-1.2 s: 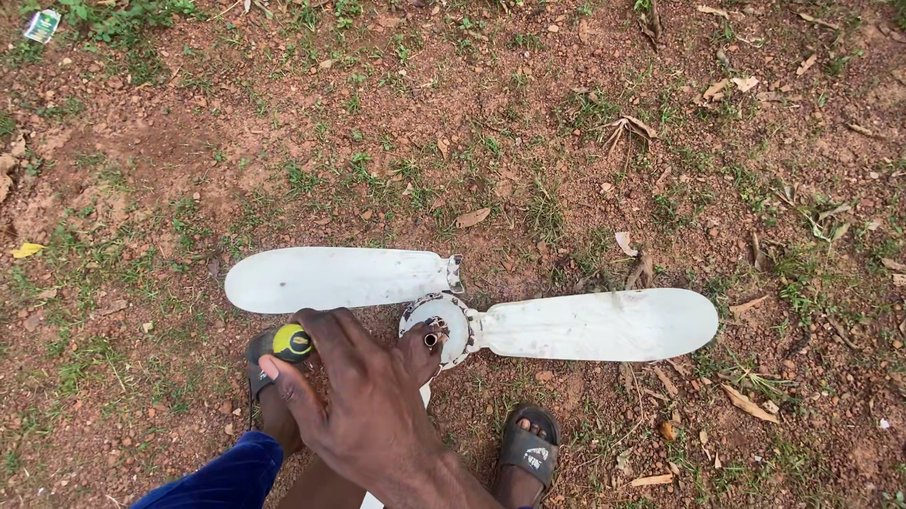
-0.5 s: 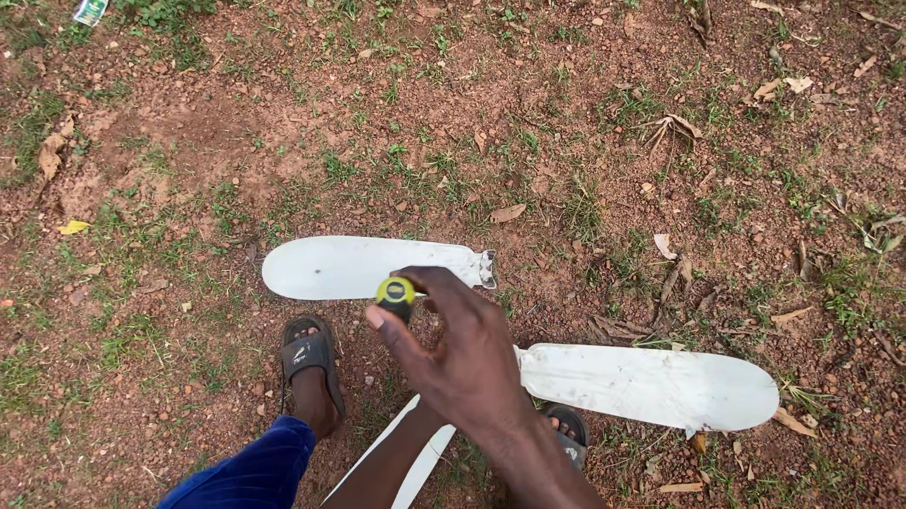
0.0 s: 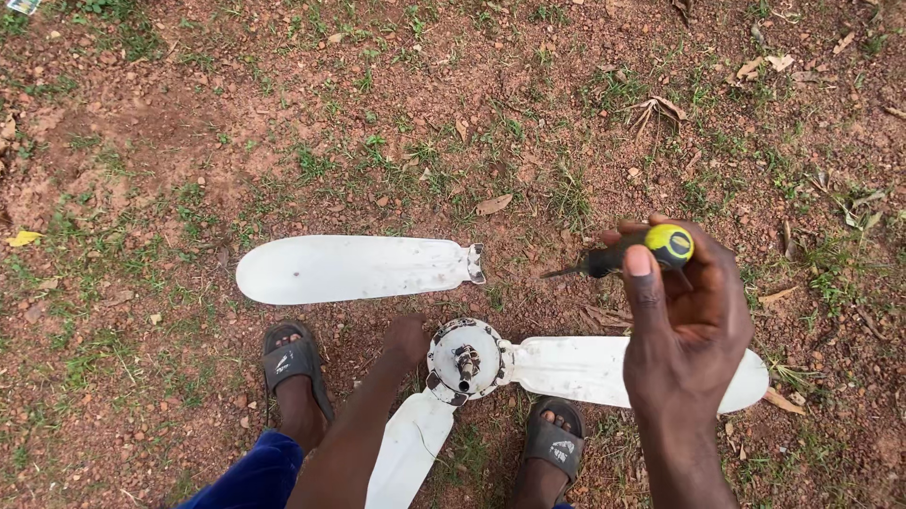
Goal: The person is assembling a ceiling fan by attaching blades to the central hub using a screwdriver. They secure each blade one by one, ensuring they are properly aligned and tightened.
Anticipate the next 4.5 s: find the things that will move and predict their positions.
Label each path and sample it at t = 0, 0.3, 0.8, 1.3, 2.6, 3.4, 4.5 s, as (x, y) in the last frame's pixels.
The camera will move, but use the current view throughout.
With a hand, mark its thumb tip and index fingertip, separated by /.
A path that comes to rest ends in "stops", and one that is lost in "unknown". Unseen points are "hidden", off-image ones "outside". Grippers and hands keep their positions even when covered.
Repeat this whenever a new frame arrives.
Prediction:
black and yellow screwdriver: (623, 257) (620, 239) (611, 224) (576, 239) (528, 257) (504, 297) (525, 293)
left hand: (422, 336)/(422, 322) (439, 295)/(441, 298) (381, 289)/(382, 298) (355, 324)/(349, 323) (449, 294)/(442, 287) (469, 277)/(475, 261) (466, 287)/(460, 243)
right hand: (634, 252)/(650, 222) (650, 229)/(664, 205) (646, 214)/(661, 193) (610, 232)/(628, 203) (544, 222)/(548, 215) (510, 256)/(508, 245) (482, 286)/(485, 273)

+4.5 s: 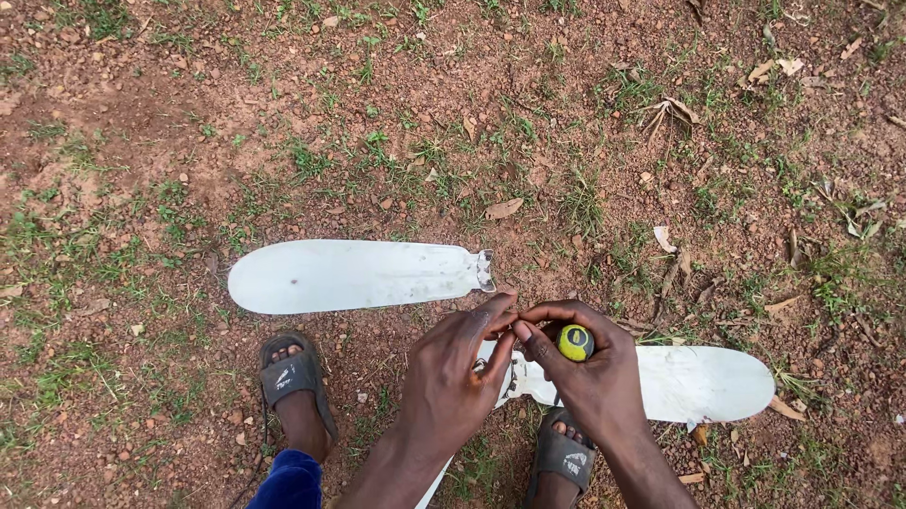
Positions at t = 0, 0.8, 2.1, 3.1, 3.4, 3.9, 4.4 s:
black and yellow screwdriver: (571, 346) (662, 347) (658, 346) (646, 346) (643, 348) (648, 346) (609, 320)
small metal screw: hidden (500, 339) (506, 344) (502, 343) (500, 341) (502, 342) (479, 323)
left hand: (510, 340)/(506, 296) (497, 350)/(497, 309) (504, 354)/(509, 313) (502, 351)/(506, 313) (498, 353)/(506, 313) (499, 348)/(508, 304) (477, 332)/(484, 282)
right hand: (525, 337)/(526, 321) (822, 329)/(766, 333) (804, 325)/(753, 326) (786, 325)/(739, 326) (785, 334)/(736, 323) (795, 334)/(745, 315) (742, 292)/(658, 282)

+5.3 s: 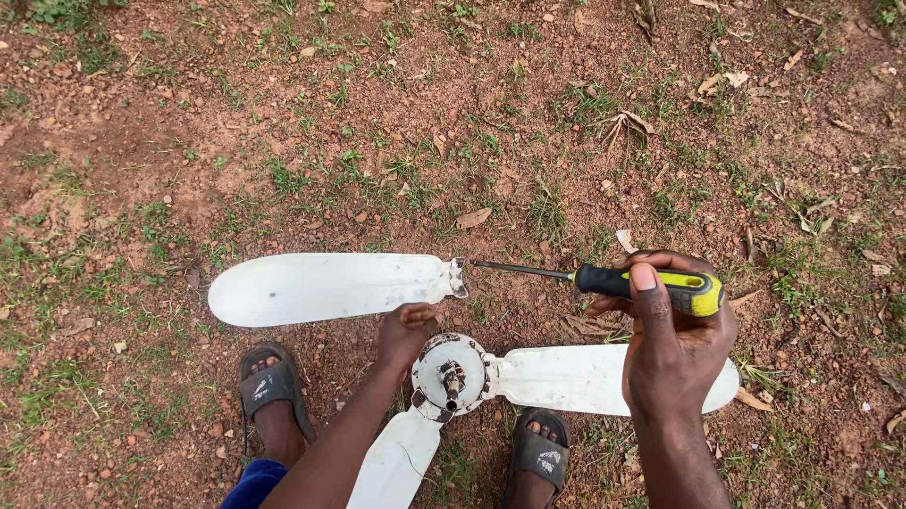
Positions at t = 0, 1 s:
black and yellow screwdriver: (597, 280) (626, 294)
left hand: (438, 318)/(429, 302) (271, 328)/(260, 340)
right hand: (649, 274)/(646, 260) (661, 275)/(654, 278)

